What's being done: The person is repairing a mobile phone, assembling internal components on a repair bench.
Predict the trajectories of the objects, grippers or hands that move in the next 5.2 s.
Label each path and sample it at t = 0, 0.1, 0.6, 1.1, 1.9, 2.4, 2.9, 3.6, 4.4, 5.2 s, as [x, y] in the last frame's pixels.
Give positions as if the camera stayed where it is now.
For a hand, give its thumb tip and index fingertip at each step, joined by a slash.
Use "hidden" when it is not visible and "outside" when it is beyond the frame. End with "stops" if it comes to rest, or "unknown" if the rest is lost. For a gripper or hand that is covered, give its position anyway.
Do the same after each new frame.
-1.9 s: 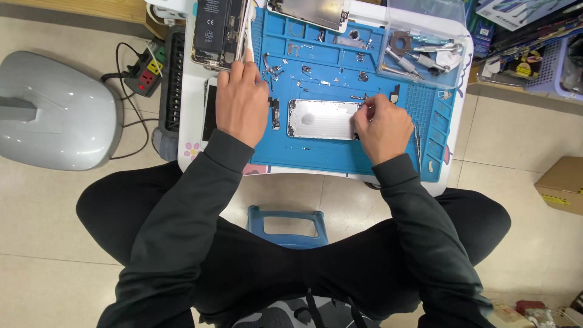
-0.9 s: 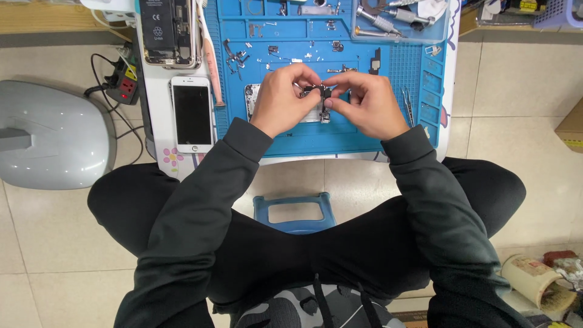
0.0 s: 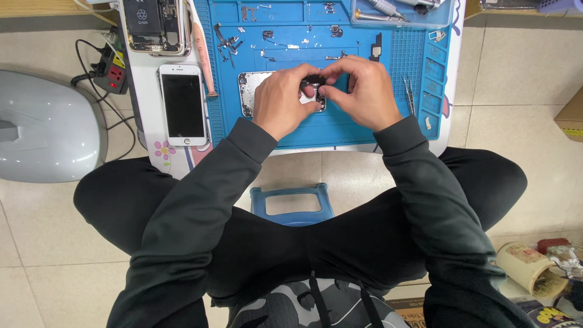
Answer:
right hand: [326, 89]/[323, 75] [330, 88]/[330, 75] [330, 105]/[333, 102] [331, 107]/[332, 104] [334, 105]/[332, 99] [329, 110]/[327, 109] [327, 110]/[324, 99] [330, 111]/[325, 109] [329, 107]/[327, 105] [328, 114]/[326, 104]

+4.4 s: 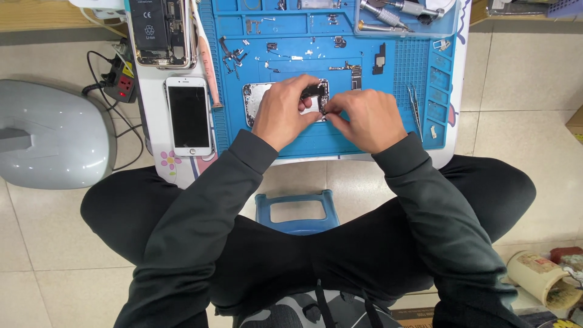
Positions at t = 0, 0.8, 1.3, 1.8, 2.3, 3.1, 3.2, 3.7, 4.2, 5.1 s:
left hand: [314, 119]/[320, 84] [314, 116]/[316, 86] [318, 118]/[316, 86] [316, 117]/[315, 84] [312, 114]/[313, 76] [310, 116]/[314, 85] [311, 115]/[315, 82] [308, 116]/[313, 85] [309, 113]/[307, 106] [308, 113]/[314, 97]
right hand: [334, 114]/[333, 113] [334, 121]/[331, 111] [334, 120]/[332, 115] [331, 120]/[329, 113] [332, 118]/[329, 114] [330, 117]/[327, 110] stops

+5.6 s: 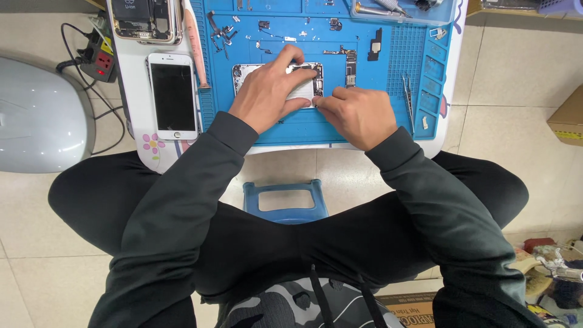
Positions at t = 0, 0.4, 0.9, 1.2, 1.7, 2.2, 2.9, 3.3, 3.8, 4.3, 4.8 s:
curved metal tweezers: [409, 100] [409, 100] [409, 100] [410, 103] [410, 105] [389, 58] [335, 65] [334, 59] [337, 61] [337, 63] [345, 69]
left hand: [301, 98]/[310, 75] [302, 98]/[311, 77] [306, 98]/[313, 72] [305, 98]/[314, 70] [318, 120]/[309, 71] [307, 106]/[311, 69] stops
right hand: [325, 104]/[321, 99] [326, 105]/[319, 98] [334, 101]/[330, 88] [335, 97]/[334, 71] [412, 85]/[422, 93] [383, 54]/[378, 34] [331, 60]/[335, 60] [331, 53]/[336, 57] [334, 55]/[333, 51] [337, 55]/[334, 55] [341, 64]/[338, 60]

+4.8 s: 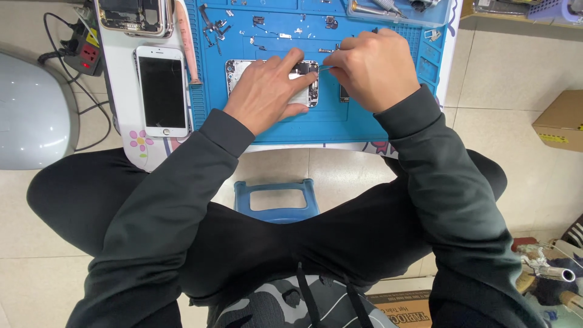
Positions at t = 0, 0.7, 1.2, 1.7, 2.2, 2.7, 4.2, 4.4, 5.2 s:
curved metal tweezers: [344, 67] [340, 83] [341, 82] [339, 79] [345, 81] [346, 90] [390, 79] [418, 90] [395, 89]
left hand: [302, 101]/[308, 72] [300, 105]/[308, 78] [298, 103]/[299, 84] [298, 102]/[301, 80] [298, 99]/[304, 78] stops
right hand: [336, 62]/[333, 58] [332, 83]/[324, 79] [334, 80]/[327, 80] [333, 77]/[326, 77] [342, 81]/[329, 73] [336, 85]/[334, 83] [398, 86]/[394, 61] [400, 86]/[403, 74] [371, 95]/[371, 87]

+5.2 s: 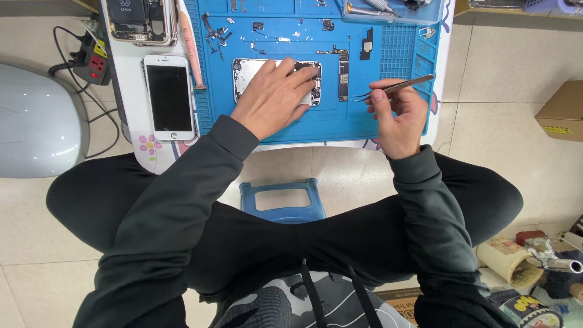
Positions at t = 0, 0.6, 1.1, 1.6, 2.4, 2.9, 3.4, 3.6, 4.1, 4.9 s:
curved metal tweezers: [396, 87] [395, 93] [397, 95] [386, 91] [351, 93] [347, 93] [346, 91] [351, 88] [352, 90] [361, 86]
left hand: [305, 101]/[309, 80] [307, 104]/[311, 84] [309, 103]/[313, 85] [307, 101]/[315, 85] [310, 97]/[318, 83] [314, 96]/[312, 88] [316, 95]/[316, 93] [313, 93]/[311, 93] [318, 94]/[311, 92] [315, 91]/[315, 90]
right hand: [373, 93]/[372, 86] [375, 92]/[368, 91] [371, 90]/[376, 83] [369, 85]/[368, 85] [338, 94]/[334, 86] [331, 97]/[329, 95] [331, 97]/[329, 95] [334, 96]/[332, 95] [333, 95]/[332, 94] [342, 91]/[338, 91]

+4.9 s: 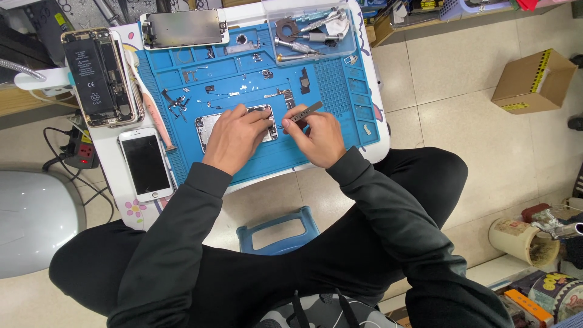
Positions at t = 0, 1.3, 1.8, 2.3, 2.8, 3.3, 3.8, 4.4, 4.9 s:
curved metal tweezers: [302, 114] [329, 121] [308, 135] [297, 148] [294, 160] [287, 161] [288, 158] [248, 166] [248, 163]
left hand: [269, 127]/[269, 126] [269, 123]/[272, 119] [266, 124]/[268, 119] [266, 131]/[269, 120] [264, 136]/[268, 119] [265, 133]/[267, 119] [263, 131]/[266, 121] [261, 120]/[263, 119] [259, 120]/[263, 122]
right hand: [287, 122]/[285, 123] [310, 123]/[312, 118] [293, 141]/[293, 135] [283, 157]/[283, 152] [284, 166]/[282, 160] [278, 167]/[275, 162] [275, 165]/[272, 160] [240, 172]/[235, 166] [241, 170]/[236, 164]

